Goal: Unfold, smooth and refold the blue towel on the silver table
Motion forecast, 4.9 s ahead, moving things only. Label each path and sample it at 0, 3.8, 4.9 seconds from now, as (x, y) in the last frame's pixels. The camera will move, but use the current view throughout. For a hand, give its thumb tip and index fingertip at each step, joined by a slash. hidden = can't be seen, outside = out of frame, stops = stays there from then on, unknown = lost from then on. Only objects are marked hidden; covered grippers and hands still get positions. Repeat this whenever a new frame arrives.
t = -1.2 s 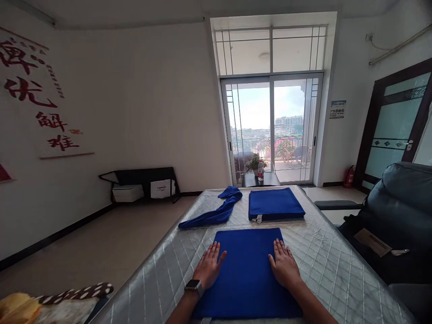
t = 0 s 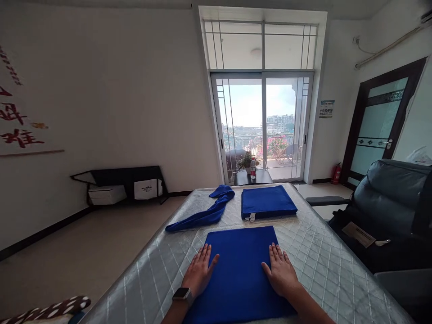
left hand: (217, 259)/(214, 247) (212, 298)/(210, 275) unknown
right hand: (264, 262)/(271, 247) (264, 263)/(271, 247) (269, 308)/(269, 280)

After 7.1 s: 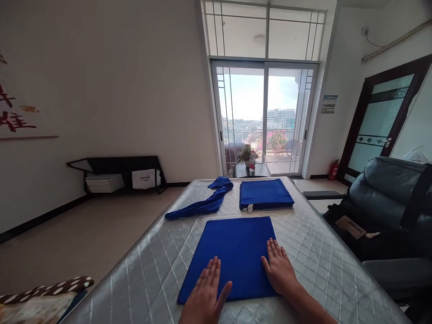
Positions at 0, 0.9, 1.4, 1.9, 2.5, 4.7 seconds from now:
blue towel: (234, 254) (236, 254) (237, 256) (237, 255) (238, 254) (238, 246)
left hand: (228, 286)/(222, 264) (230, 259)/(225, 245) unknown
right hand: (263, 258)/(269, 243) (264, 258)/(268, 243) (261, 256)/(268, 242) (261, 237)/(266, 226) (264, 239)/(267, 227) (263, 226)/(265, 217)

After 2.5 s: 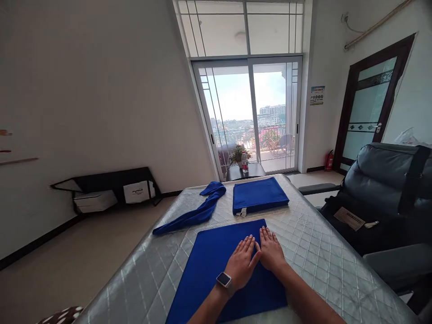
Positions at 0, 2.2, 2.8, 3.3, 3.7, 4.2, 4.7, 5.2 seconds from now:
blue towel: (229, 265) (231, 255) (228, 251) (233, 261) (233, 263) stops
left hand: (260, 254)/(257, 239) (220, 251)/(222, 234) (257, 232)/(254, 223) unknown
right hand: (258, 244)/(261, 230) (256, 230)/(258, 219) (256, 231)/(257, 219) (254, 230)/(258, 219) (253, 231)/(257, 220) stops

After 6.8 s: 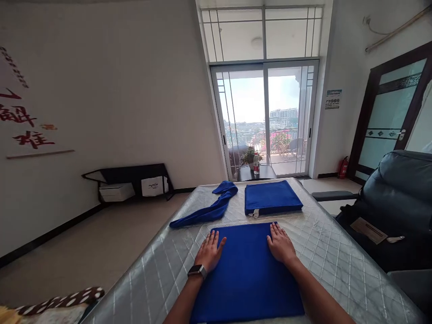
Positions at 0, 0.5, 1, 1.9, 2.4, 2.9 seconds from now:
left hand: (225, 240)/(217, 232) (224, 239)/(216, 232) (225, 240)/(217, 232) (273, 252)/(266, 237) (224, 250)/(215, 240) (223, 250)/(214, 241)
right hand: (268, 236)/(271, 225) (267, 237)/(270, 225) (269, 249)/(273, 236) stops

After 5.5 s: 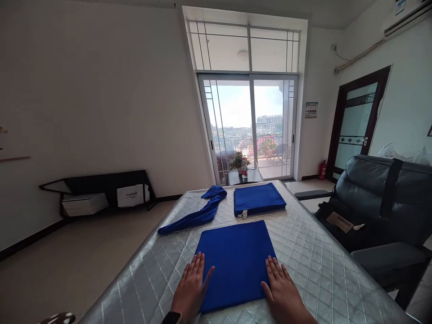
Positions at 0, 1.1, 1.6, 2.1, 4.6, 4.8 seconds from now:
right hand: (261, 282)/(264, 262) (263, 284)/(264, 264) (257, 258)/(260, 244) (259, 252)/(262, 239) (257, 237)/(260, 227) (258, 237)/(260, 226)

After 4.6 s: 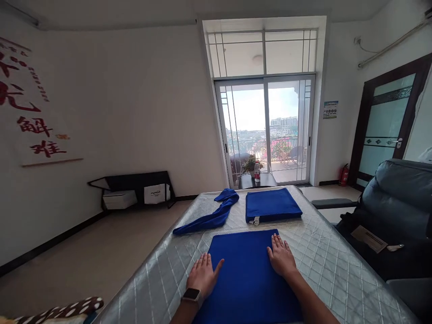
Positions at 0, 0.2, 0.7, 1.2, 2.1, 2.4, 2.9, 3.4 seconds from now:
left hand: (222, 260)/(211, 254) (250, 251)/(241, 243) (251, 247)/(244, 238) (226, 246)/(218, 239) (227, 246)/(217, 238) (238, 238)/(229, 233) (262, 238)/(257, 231) (228, 240)/(221, 234)
right hand: (270, 248)/(273, 237) (270, 249)/(273, 237) (270, 248)/(273, 236) (269, 248)/(272, 237) (268, 240)/(270, 230) stops

